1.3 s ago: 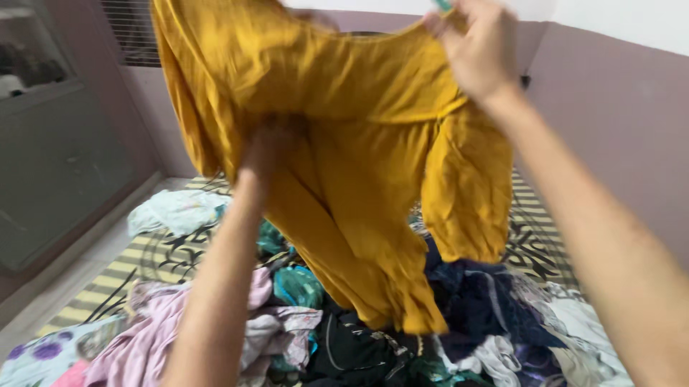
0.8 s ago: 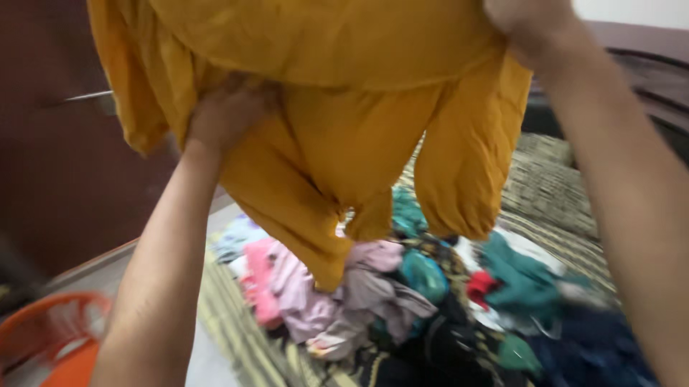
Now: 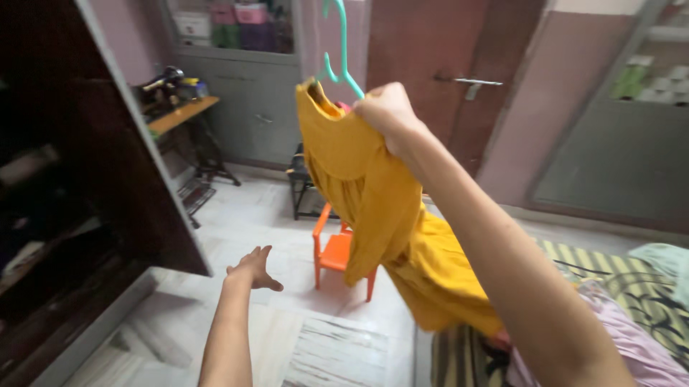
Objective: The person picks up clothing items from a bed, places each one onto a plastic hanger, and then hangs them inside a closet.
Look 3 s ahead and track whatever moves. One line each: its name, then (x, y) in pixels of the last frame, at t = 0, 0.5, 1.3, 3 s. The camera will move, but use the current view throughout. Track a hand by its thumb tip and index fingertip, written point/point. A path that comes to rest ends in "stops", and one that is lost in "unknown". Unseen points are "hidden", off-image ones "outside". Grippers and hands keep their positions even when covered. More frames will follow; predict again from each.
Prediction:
mustard yellow dress: (377, 204) (214, 202) (107, 202) outside
teal plastic hanger: (343, 71) (178, 50) outside hidden
left hand: (278, 292)/(268, 246) (231, 313)/(195, 254) (169, 300)/(145, 297) outside
right hand: (359, 113)/(356, 115) (198, 87)/(202, 91) (53, 50)/(63, 58) unknown

